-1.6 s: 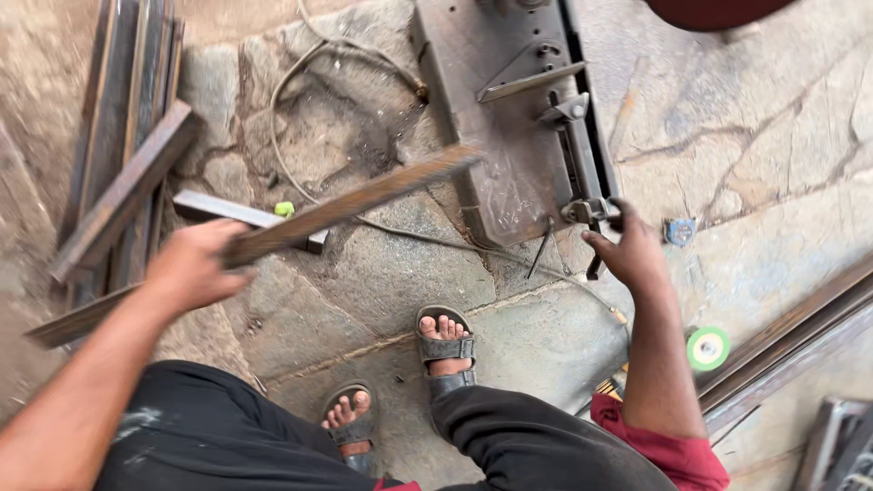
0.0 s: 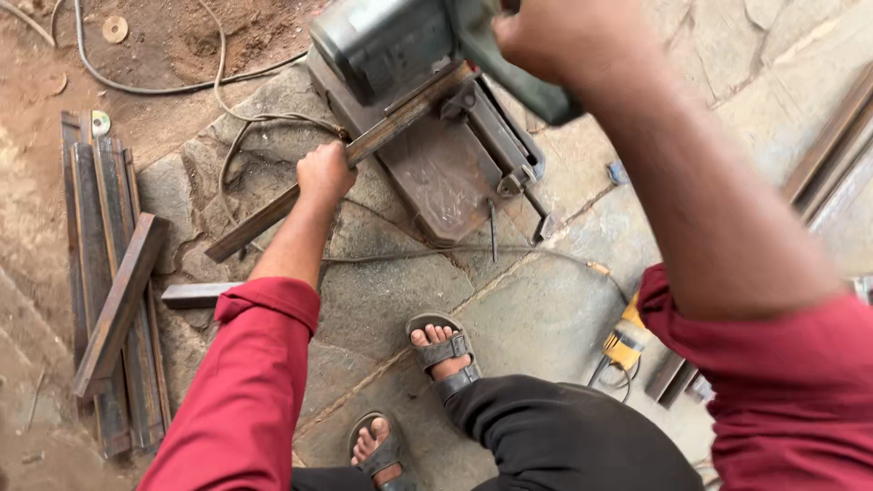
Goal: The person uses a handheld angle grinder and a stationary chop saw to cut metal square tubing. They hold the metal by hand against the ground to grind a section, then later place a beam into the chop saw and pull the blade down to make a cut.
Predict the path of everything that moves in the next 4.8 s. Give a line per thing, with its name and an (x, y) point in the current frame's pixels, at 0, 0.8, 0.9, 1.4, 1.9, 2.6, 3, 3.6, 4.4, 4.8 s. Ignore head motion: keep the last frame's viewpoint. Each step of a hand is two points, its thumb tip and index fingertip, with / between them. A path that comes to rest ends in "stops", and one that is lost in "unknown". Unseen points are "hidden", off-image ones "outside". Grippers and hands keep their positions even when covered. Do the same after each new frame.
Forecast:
rusty steel angle bar: (344, 158) (340, 186) (339, 184) (341, 185) (344, 184) (347, 179) stops
Bosch chop saw: (436, 61) (427, 99) (427, 99) (431, 105) (434, 106) (437, 97) (434, 99) (436, 95) stops
left hand: (352, 173)/(338, 160) (350, 195)/(336, 183) (348, 194)/(336, 182) (346, 195)/(337, 182) (350, 195)/(342, 181) (350, 189)/(344, 178) (347, 186)/(342, 175) stops
right hand: (509, 32)/(531, 30) (502, 81)/(509, 85) (509, 86)/(511, 90) (510, 90)/(518, 90) (510, 95)/(525, 93) (510, 94)/(523, 88) (515, 98)/(524, 74) (513, 98)/(520, 59) (514, 99)/(523, 46) (515, 100)/(528, 44)

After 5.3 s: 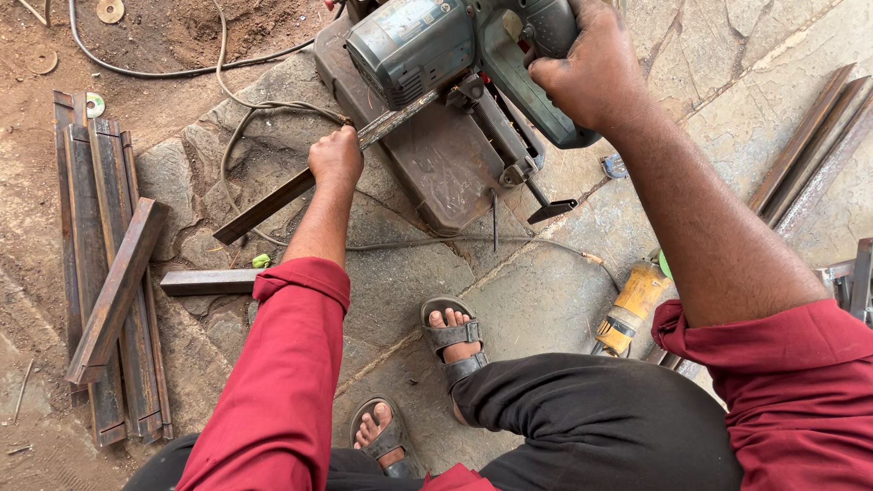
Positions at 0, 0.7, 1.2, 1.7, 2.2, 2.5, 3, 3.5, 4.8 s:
left hand: (345, 149)/(344, 143) (349, 155)/(346, 144) (352, 155)/(348, 143) (353, 158)/(347, 144) stops
right hand: (541, 65)/(557, 7) (543, 69)/(560, 14) (544, 70)/(560, 17) (541, 67)/(553, 25) (540, 72)/(555, 23) (545, 72)/(559, 21) (547, 74)/(560, 23) (538, 71)/(555, 21) (546, 76)/(553, 33)

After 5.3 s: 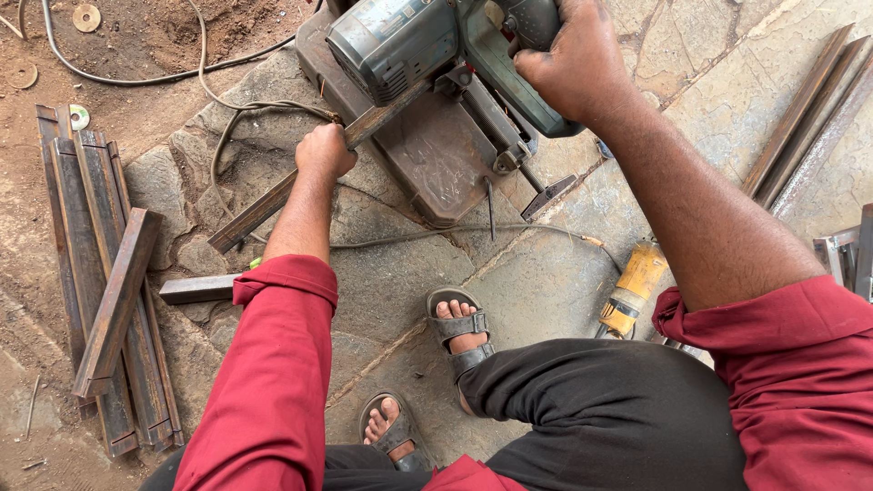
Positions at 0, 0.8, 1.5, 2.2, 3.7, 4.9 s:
rusty steel angle bar: (336, 143) (328, 117) (341, 162) (376, 142) (369, 125) (366, 125)
Bosch chop saw: (436, 56) outside outside outside (489, 1) outside
left hand: (348, 160)/(341, 146) (327, 224)/(307, 212) (309, 152)/(326, 139) (372, 169)/(348, 144) (366, 136)/(360, 130) (370, 135)/(365, 133)
right hand: (526, 56)/(532, 16) outside outside outside outside outside

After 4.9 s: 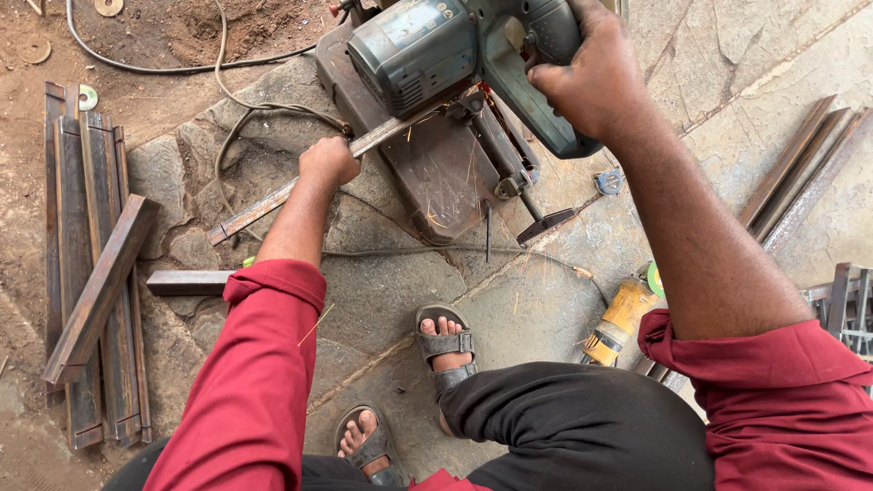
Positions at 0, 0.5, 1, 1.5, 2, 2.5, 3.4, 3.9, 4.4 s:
rusty steel angle bar: (344, 154) (342, 154) (344, 157) (339, 159) (339, 163) (340, 165) (336, 174) stops
right hand: (538, 72)/(553, 11) (538, 78)/(550, 14) (536, 80)/(550, 13) (535, 86)/(550, 23) (532, 88)/(543, 27) (529, 87)/(541, 26) (530, 89)/(540, 32) stops

